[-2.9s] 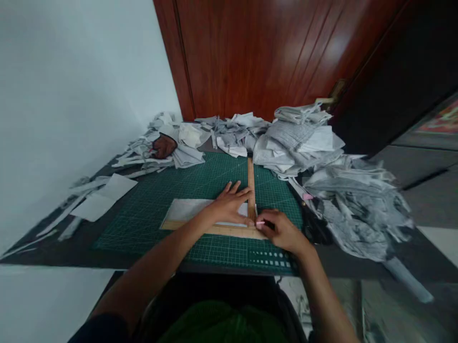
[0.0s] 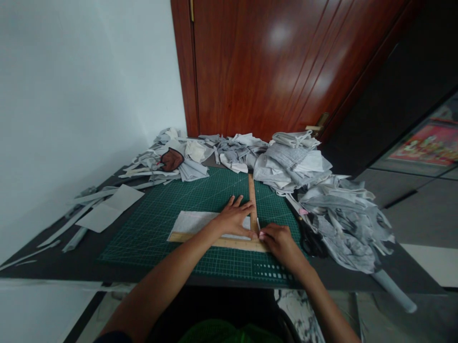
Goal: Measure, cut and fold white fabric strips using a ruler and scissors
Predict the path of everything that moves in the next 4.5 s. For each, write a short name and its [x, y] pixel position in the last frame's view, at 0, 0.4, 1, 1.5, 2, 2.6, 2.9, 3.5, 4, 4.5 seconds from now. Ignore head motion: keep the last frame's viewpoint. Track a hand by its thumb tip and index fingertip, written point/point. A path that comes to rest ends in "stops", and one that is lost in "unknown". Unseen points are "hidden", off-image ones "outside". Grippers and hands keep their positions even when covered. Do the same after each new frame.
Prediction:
pink tailor's chalk: [261, 234] [259, 221] [260, 228] [261, 238] [265, 224] [268, 230] [269, 231] [266, 229] [266, 226] [261, 216]
right hand: [262, 234]/[259, 241] [260, 221]/[256, 225] [262, 228]/[255, 230] [261, 238]/[257, 245] [265, 224]/[261, 226] [269, 230]/[261, 229] [270, 230]/[261, 229] [268, 230]/[259, 226] [267, 227]/[259, 224] [262, 216]/[258, 219]

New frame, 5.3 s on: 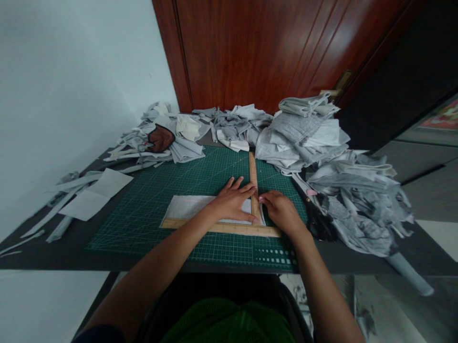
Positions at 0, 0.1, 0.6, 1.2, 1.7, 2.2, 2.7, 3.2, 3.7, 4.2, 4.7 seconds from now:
pink tailor's chalk: [261, 198] [261, 198] [278, 190] [259, 207] hidden hidden hidden hidden hidden hidden hidden
wooden ruler: [254, 189] [254, 189] [253, 188] [251, 187] [252, 186] [261, 183] [272, 183] [271, 182] [206, 207] [217, 202] [224, 204]
left hand: [257, 220]/[257, 189] [256, 220]/[257, 189] [256, 220]/[257, 188] [246, 208]/[250, 185] [251, 238]/[246, 230] [246, 236]/[245, 232] [245, 236]/[242, 227] [243, 235]/[244, 222] [232, 231]/[236, 227] stops
right hand: [262, 199]/[258, 201] [262, 198]/[257, 202] [277, 187]/[273, 191] [255, 209]/[255, 214] [250, 213]/[252, 207] [271, 209]/[271, 206] [295, 211]/[294, 214] [291, 206]/[292, 214] [254, 214]/[256, 226] [257, 215]/[251, 211] [263, 213]/[259, 209]

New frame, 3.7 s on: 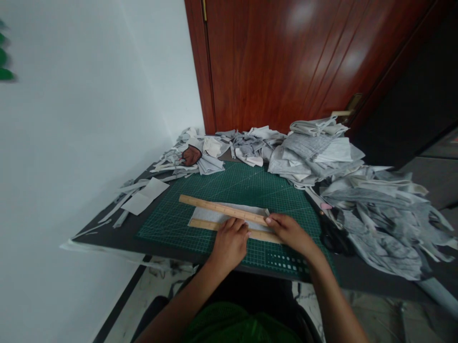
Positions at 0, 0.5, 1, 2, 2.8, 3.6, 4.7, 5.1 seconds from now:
wooden ruler: [225, 210] [234, 207] [240, 210] [235, 215] [237, 212] stops
left hand: [247, 233]/[250, 230] [247, 233]/[250, 231] [245, 233]/[251, 231] [244, 233]/[251, 231] [247, 226]/[248, 212] [247, 235]/[251, 227] [246, 235]/[248, 231] [246, 235]/[249, 231]
right hand: [267, 218]/[269, 231] [270, 221]/[265, 218] [276, 221]/[272, 217] [273, 221]/[271, 218] [276, 224]/[271, 214] stops

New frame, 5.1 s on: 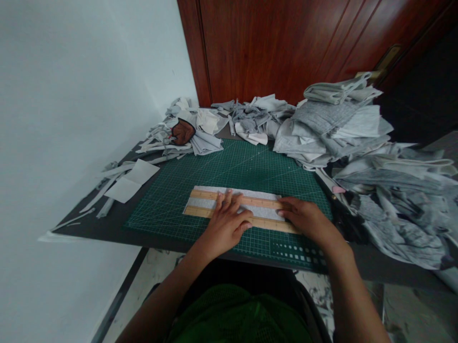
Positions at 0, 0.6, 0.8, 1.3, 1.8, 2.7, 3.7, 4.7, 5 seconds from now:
left hand: [247, 224]/[251, 219] [247, 220]/[248, 214] [247, 216]/[247, 198] [248, 218]/[242, 199] [247, 217]/[243, 199] [245, 217]/[245, 199] [246, 215]/[242, 195] [243, 215]/[244, 199] [243, 215]/[244, 199]
right hand: [282, 211]/[276, 203] [278, 209]/[275, 204] [277, 206]/[277, 209] [272, 205]/[276, 207] [281, 208]/[281, 208] [284, 211]/[284, 210] [281, 207]/[279, 206] [284, 210]/[287, 209] [284, 210]/[287, 211]

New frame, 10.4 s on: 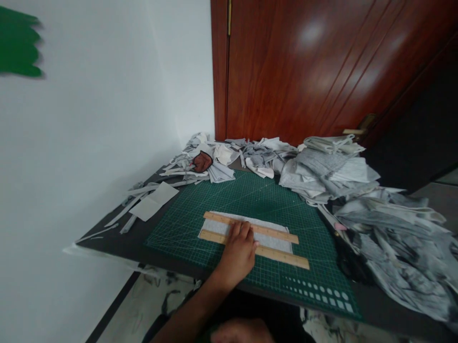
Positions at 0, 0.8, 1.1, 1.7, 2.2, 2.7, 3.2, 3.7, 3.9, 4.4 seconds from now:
pink tailor's chalk: hidden [217, 210] [215, 207] [210, 211] [212, 212] [223, 213] [237, 215] [251, 220] [255, 221] [230, 214]

